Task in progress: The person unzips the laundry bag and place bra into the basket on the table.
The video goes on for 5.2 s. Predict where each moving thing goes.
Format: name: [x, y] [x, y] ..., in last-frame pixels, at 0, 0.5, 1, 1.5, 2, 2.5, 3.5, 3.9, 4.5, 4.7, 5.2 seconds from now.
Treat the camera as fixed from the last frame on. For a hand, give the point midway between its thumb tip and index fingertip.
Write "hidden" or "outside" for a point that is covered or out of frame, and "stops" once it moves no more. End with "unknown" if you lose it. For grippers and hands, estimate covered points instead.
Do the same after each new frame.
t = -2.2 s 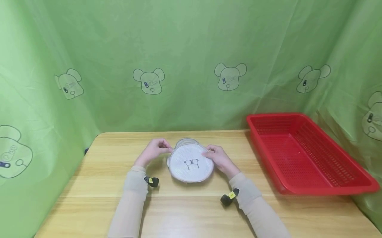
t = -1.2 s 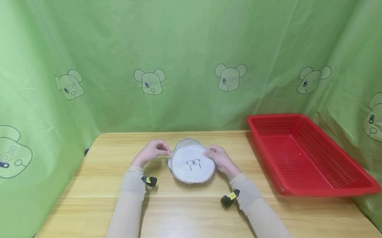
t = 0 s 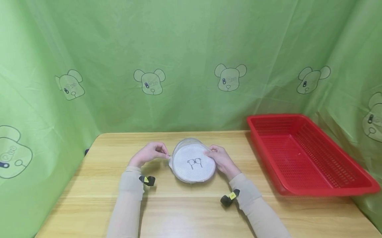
left hand: [178, 156] [178, 157] [177, 153] [178, 149] [180, 148] [181, 148] stops
right hand: [214, 152] [214, 152] [213, 151] [212, 144] [212, 144] [213, 145] [213, 149] [214, 150] [216, 149] stops

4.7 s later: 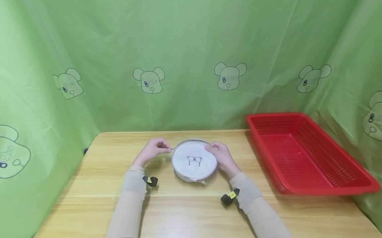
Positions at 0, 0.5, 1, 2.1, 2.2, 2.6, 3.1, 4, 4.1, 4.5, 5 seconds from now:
right hand: [216, 148] [217, 147] [217, 146] [218, 146] [218, 146] [218, 146] [218, 146] [220, 139] [220, 139] [217, 141] [215, 147]

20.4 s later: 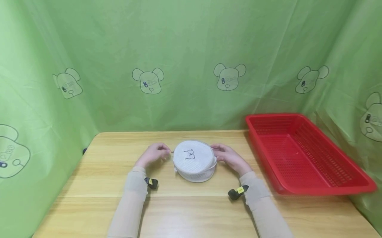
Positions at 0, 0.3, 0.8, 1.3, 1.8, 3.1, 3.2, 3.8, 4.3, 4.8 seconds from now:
left hand: [179, 151] [177, 143] [183, 137] [192, 138] [203, 149] [212, 170] [212, 170] [210, 166] [208, 161] [205, 153]

